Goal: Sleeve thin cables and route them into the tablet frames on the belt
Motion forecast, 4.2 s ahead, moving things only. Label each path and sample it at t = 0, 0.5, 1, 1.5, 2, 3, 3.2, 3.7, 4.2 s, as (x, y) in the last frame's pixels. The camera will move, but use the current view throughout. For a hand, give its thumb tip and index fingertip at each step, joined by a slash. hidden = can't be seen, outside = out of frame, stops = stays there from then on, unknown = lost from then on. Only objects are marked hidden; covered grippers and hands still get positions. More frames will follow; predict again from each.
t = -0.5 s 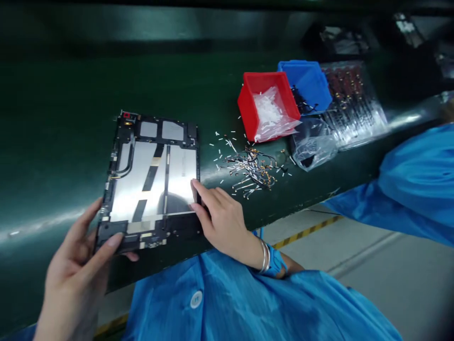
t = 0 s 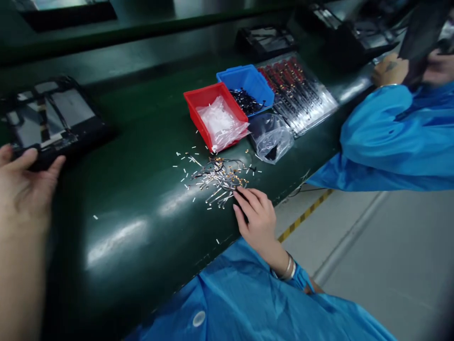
black tablet frame with silver plate: (94, 169) (82, 103) hidden hidden hidden hidden hidden hidden hidden
right hand: (237, 204)/(233, 192) (259, 169)/(255, 165) (262, 166)/(259, 168) (262, 182)/(260, 186) (249, 184)/(245, 187) (260, 173)/(256, 172) (258, 168)/(252, 167) (264, 184)/(257, 183) (255, 192)/(248, 186)

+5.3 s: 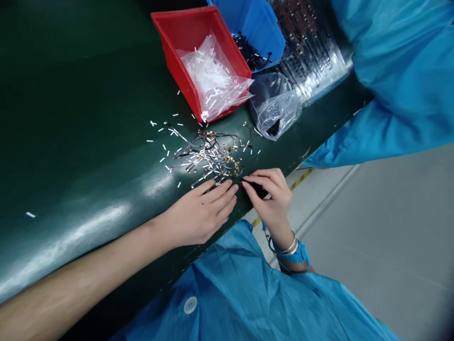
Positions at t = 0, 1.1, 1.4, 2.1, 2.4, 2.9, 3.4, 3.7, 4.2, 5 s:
left hand: (230, 217)/(238, 199) (227, 216)/(238, 198) (228, 217)/(237, 199) (225, 203)/(229, 188) (224, 206)/(230, 190) (221, 205)/(230, 189) (219, 206)/(231, 189) (221, 206)/(230, 189) (214, 197)/(227, 185) (214, 198)/(222, 182)
right hand: (246, 180)/(242, 179) (249, 194)/(239, 184) (255, 152)/(251, 148) (236, 174)/(233, 176) (233, 172)/(230, 176) (235, 179)/(229, 176) (236, 183)/(226, 174) (240, 183)/(228, 173) (231, 186)/(233, 188) (248, 188)/(245, 195)

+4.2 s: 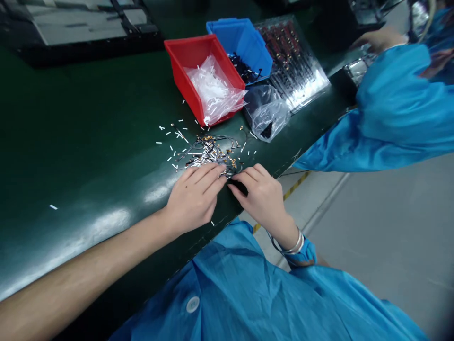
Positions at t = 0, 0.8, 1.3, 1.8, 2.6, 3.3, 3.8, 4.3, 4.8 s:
black tablet frame with silver plate: (89, 24) (89, 24) (89, 24) (89, 24) (89, 24) (89, 24) (89, 24) (91, 133) (93, 211)
thin black cable: hidden (236, 179) (230, 173) (211, 153) (165, 117) (152, 94) (175, 119) (178, 159) (74, 234)
left hand: (217, 190)/(227, 180) (216, 191)/(223, 178) (218, 193)/(220, 191) (212, 159)/(206, 177) (156, 116)/(160, 120) (133, 101)/(140, 54) outside unknown
right hand: (231, 182)/(233, 184) (247, 183)/(244, 190) (239, 174)/(235, 178) (226, 145)/(215, 154) (222, 62)/(208, 65) (197, 56)/(187, 58) (182, 97)/(154, 92) (183, 135)/(187, 145) (40, 217)/(44, 186)

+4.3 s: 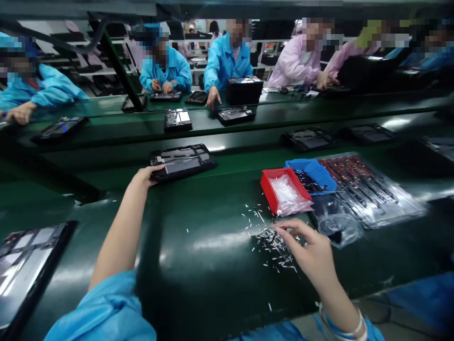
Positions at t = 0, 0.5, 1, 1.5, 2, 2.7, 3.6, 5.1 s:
black tablet frame with silver plate: (218, 206) (210, 243) (210, 243) (210, 243) (210, 243) (210, 243) (207, 243) (200, 175)
thin black cable: (270, 237) (223, 252) (194, 243) (195, 243) (195, 242) (196, 240) (195, 240) hidden
right hand: (277, 226)/(277, 231) (219, 239)/(221, 227) (190, 232)/(193, 228) (191, 231)/(193, 229) (194, 230)/(196, 230) (193, 229)/(195, 230) (205, 226)/(204, 226) (307, 274)/(303, 276)

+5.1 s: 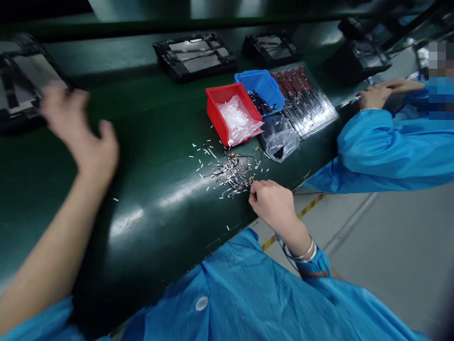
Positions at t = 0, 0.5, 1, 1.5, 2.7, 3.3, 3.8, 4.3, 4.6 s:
black tablet frame with silver plate: (195, 55) (195, 55) (195, 55) (195, 55) (195, 55) (195, 55) (138, 64) (147, 63) (153, 62)
thin black cable: (245, 187) (252, 186) (271, 186) (226, 165) (195, 148) (201, 143) (222, 133) (219, 136) (219, 138)
right hand: (257, 192)/(253, 194) (266, 194)/(260, 197) (288, 188)/(284, 192) (236, 159)/(229, 166) (198, 142)/(195, 149) (209, 132)/(198, 138) (230, 123)/(220, 128) (227, 126)/(215, 132) (227, 126)/(216, 132)

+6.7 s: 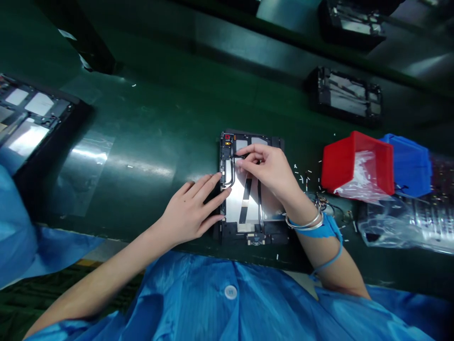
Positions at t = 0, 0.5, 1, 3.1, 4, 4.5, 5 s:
left hand: (223, 214)/(229, 190) (224, 214)/(229, 189) (226, 213)/(230, 191) (294, 156)/(300, 144) (294, 242)/(303, 241) (298, 243)/(297, 238) (295, 242)/(294, 236)
right hand: (235, 161)/(235, 157) (230, 159)/(235, 162) (232, 159)/(234, 161) (332, 240)/(319, 238) (330, 240)/(318, 240) (321, 233)/(313, 235) (312, 228)/(304, 231)

